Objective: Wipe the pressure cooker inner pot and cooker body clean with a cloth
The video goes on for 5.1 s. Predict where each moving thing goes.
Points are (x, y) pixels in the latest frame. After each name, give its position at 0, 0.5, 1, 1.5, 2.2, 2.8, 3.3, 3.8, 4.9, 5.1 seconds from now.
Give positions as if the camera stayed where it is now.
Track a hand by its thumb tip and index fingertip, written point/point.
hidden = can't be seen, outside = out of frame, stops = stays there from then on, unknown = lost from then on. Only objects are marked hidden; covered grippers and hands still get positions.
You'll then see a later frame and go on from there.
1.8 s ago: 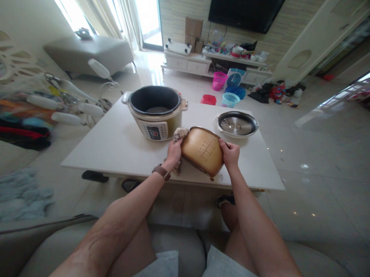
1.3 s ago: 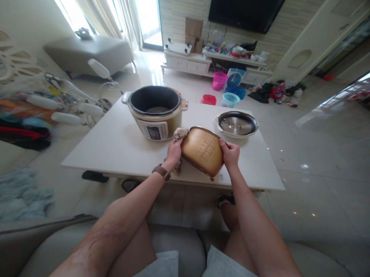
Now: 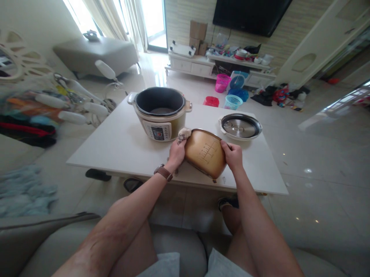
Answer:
golden inner pot: (205, 153) (210, 157) (210, 156) (206, 154) (207, 155) (206, 154) (210, 157) (209, 157) (208, 155) (210, 159)
beige patterned cloth: (183, 136) (191, 136) (194, 134) (183, 139) (184, 141) (185, 136) (189, 137) (186, 142) (188, 136) (197, 136)
left hand: (186, 138)/(188, 137) (194, 142)/(195, 137) (198, 144)/(197, 135) (185, 139)/(188, 139) (187, 141)/(189, 142) (188, 139)/(190, 138) (192, 142)/(194, 138) (190, 142)/(193, 144) (190, 141)/(191, 135) (200, 148)/(201, 136)

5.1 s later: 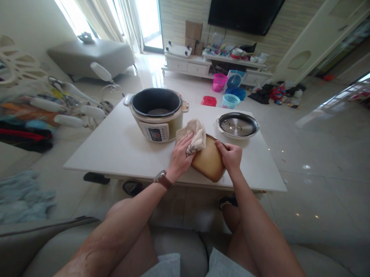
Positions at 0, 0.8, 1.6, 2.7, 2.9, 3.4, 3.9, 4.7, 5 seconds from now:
golden inner pot: (208, 158) (205, 153) (208, 155) (202, 153) (208, 156) (204, 155) (208, 157) (210, 150) (211, 148)
beige patterned cloth: (194, 136) (188, 133) (190, 134) (178, 138) (193, 136) (182, 141) (191, 138) (207, 151) (183, 132)
left hand: (197, 148)/(199, 137) (189, 141)/(190, 134) (192, 142)/(192, 134) (182, 139)/(185, 139) (197, 148)/(198, 135) (184, 141)/(188, 142) (194, 146)/(194, 136) (216, 173)/(225, 157) (190, 139)/(188, 128)

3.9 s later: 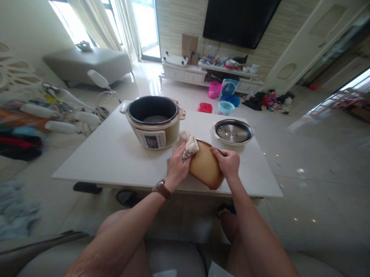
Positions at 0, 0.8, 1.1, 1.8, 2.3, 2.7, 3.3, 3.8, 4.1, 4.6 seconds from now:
golden inner pot: (205, 164) (207, 157) (208, 155) (213, 153) (214, 161) (206, 161) (202, 161) (202, 162) (209, 168) (206, 163)
beige patterned cloth: (188, 145) (204, 158) (180, 139) (187, 142) (197, 145) (184, 142) (182, 141) (186, 142) (195, 149) (183, 147)
left hand: (191, 153)/(191, 143) (214, 181)/(222, 164) (187, 146)/(185, 135) (194, 151)/(192, 139) (200, 160)/(202, 146) (187, 144)/(190, 141) (184, 145)/(186, 140) (189, 151)/(190, 139) (200, 162)/(202, 146) (186, 147)/(189, 147)

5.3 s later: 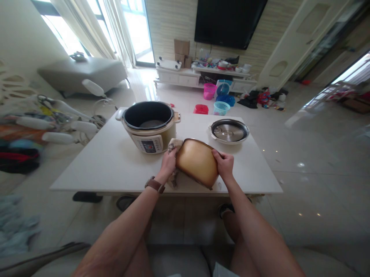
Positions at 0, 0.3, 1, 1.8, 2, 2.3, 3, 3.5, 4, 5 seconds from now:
beige patterned cloth: (173, 147) (180, 147) (179, 148) (178, 149) (178, 149) (186, 147) (174, 144) (181, 146) (174, 148) (181, 147)
left hand: (177, 148)/(180, 147) (183, 151)/(184, 146) (182, 150)/(184, 148) (181, 149)/(183, 149) (181, 149)/(183, 149) (188, 154)/(188, 145) (176, 147)/(178, 145) (182, 150)/(184, 146) (176, 148)/(180, 148) (183, 150)/(185, 144)

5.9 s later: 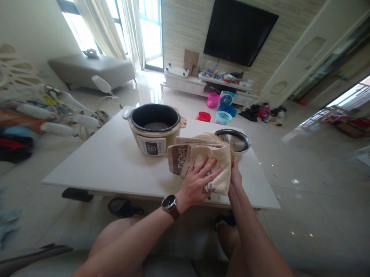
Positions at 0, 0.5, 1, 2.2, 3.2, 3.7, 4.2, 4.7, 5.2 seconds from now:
golden inner pot: (212, 168) (218, 166) (244, 168) (254, 177) (253, 177) (255, 178) stops
beige patterned cloth: (200, 162) (188, 160) (189, 163) (184, 164) (184, 164) (135, 141) (87, 141) (87, 140) (106, 140)
pressure cooker body: (155, 129) (155, 129) (155, 129) (155, 129) (155, 129) (155, 129) (154, 131) (157, 135) (184, 158)
left hand: (216, 186)/(220, 170) (189, 153)/(194, 154) (181, 150)/(191, 148) (175, 152)/(185, 148) (176, 151)/(185, 148) (112, 137)/(127, 131) (67, 147)/(76, 130) (67, 146)/(77, 133) (89, 142)/(101, 129)

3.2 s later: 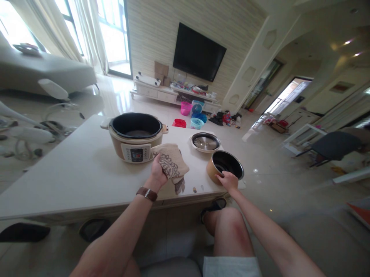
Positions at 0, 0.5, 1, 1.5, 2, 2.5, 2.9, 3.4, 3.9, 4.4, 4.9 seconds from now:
beige patterned cloth: (171, 164) (123, 148) (66, 153) (64, 153) (86, 151) (132, 133) (183, 153) (181, 160) stops
pressure cooker body: (136, 137) (136, 137) (136, 138) (140, 142) (170, 159) (174, 160) stops
left hand: (163, 154)/(170, 150) (98, 146)/(113, 139) (41, 161)/(48, 143) (39, 161)/(48, 146) (68, 154)/(79, 140) (135, 141)/(135, 138) (187, 152)/(186, 156) (184, 164)/(180, 166) (184, 158)/(181, 160) (183, 168)/(183, 169) (184, 164)/(185, 162)
right hand: (217, 175)/(222, 178) (207, 163)/(207, 161) (145, 148)/(145, 138) (142, 155)/(149, 148) (176, 179)/(181, 171) (204, 161)/(204, 158) (212, 158)/(208, 157) (209, 157)/(204, 159) (206, 159)/(203, 160) (202, 158)/(201, 156) (199, 156)/(195, 157)

